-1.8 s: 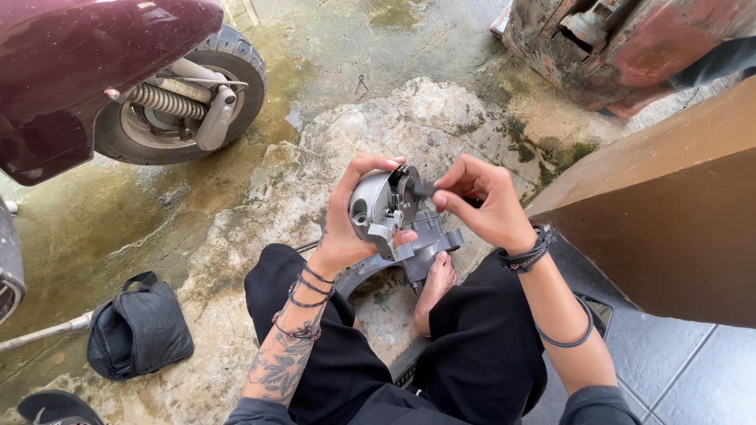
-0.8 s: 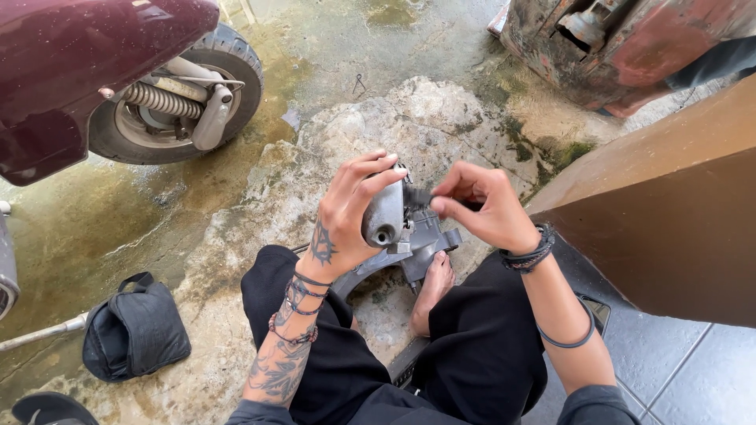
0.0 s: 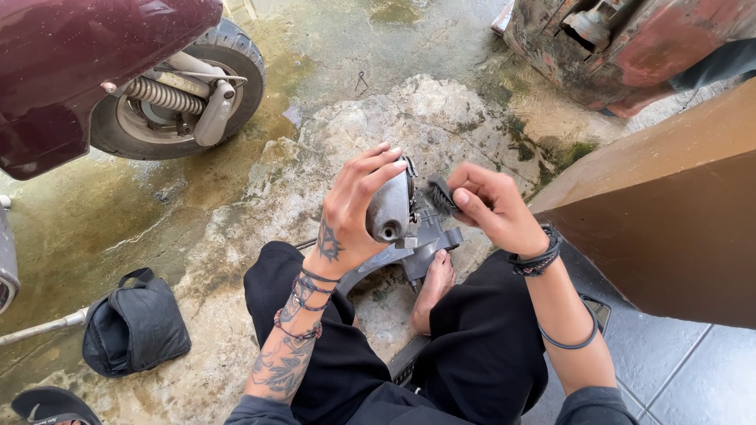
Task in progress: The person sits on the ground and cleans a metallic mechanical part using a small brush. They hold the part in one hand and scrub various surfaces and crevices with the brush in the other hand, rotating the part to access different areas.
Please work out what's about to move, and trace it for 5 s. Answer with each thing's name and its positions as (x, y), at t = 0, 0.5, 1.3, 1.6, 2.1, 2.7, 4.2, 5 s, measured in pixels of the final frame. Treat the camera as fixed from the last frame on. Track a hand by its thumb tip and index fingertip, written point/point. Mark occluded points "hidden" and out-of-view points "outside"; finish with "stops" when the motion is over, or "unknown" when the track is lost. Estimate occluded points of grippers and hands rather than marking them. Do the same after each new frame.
round silver metal gear selector housing: (392, 207) (396, 205) (390, 208) (391, 206) (393, 207) (387, 204) (361, 172) (371, 177)
small black brush: (450, 201) (454, 186) (450, 197) (445, 201) (456, 190) (471, 172) (438, 181) (448, 180)
left hand: (429, 222)/(407, 160) (430, 220)/(411, 162) (422, 215)/(403, 164) (426, 217)/(403, 161) (433, 231)/(403, 162) (428, 226)/(385, 164) (363, 194)/(348, 136) (404, 207)/(339, 135)
right hand: (456, 191)/(442, 198) (440, 188)/(453, 175) (436, 196)/(446, 190) (440, 194)/(446, 207) (445, 188)/(454, 189) (460, 164)/(466, 170) (391, 213)/(424, 178) (404, 207)/(439, 178)

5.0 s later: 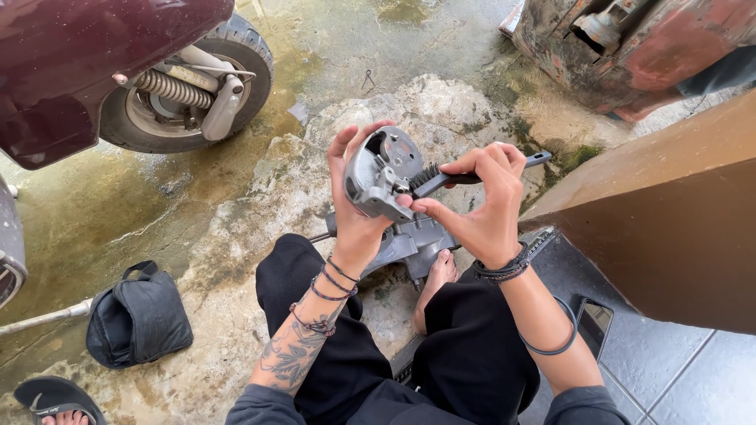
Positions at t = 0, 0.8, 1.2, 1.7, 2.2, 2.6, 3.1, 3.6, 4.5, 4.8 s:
round silver metal gear selector housing: (382, 172) (379, 181) (383, 179) (376, 179) (369, 173) (364, 170) (366, 176) (360, 169) (367, 181) (365, 179)
small black brush: (458, 177) (468, 162) (449, 191) (446, 198) (433, 204) (436, 200) (432, 211) (444, 196) (425, 205) (430, 204)
left hand: (414, 202)/(350, 129) (332, 153)/(392, 151) (358, 144)/(402, 162) (354, 144)/(404, 159) (349, 143)/(406, 157) (335, 144)/(382, 148) (334, 149)/(370, 141) (340, 148)/(395, 145) (357, 152)/(408, 166) (358, 150)/(408, 165)
right hand: (413, 203)/(449, 174) (467, 159)/(463, 153) (435, 197)/(435, 184) (425, 198)/(427, 189) (421, 202)/(418, 192) (422, 201)/(420, 194) (413, 211)/(413, 204) (429, 193)/(430, 181) (421, 204)/(422, 196) (423, 201)/(424, 196)

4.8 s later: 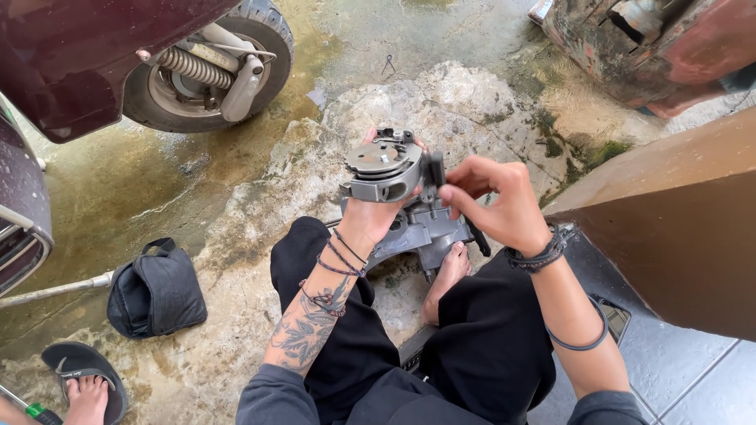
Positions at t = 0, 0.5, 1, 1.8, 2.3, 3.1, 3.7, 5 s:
round silver metal gear selector housing: (383, 166) (389, 169) (391, 169) (390, 173) (386, 169) (397, 178) (391, 186) (383, 193)
small black brush: (449, 194) (449, 197) (451, 201) (450, 203) (445, 213) (473, 184) (476, 187) (473, 178)
left hand: (377, 135)/(427, 153) (377, 133)/(427, 147) (379, 132)/(427, 148) (378, 127)/(423, 142) (386, 132)/(432, 149) (372, 140)/(435, 149) (336, 147)/(422, 137) (355, 141)/(422, 144)
right hand: (442, 191)/(443, 185) (443, 192)/(446, 188) (443, 198)/(445, 193) (441, 202)/(443, 197) (425, 214)/(427, 203) (464, 223)/(457, 179) (438, 230)/(451, 192) (434, 211)/(457, 182)

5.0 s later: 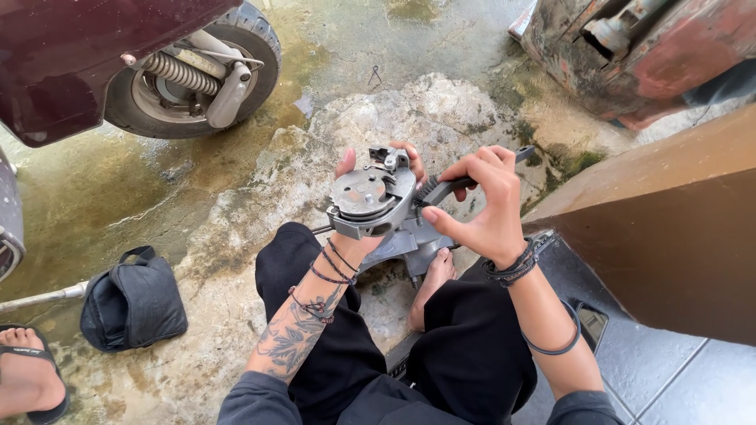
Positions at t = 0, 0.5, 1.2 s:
left hand: (344, 145)/(409, 149) (353, 146)/(412, 149) (361, 146)/(401, 148)

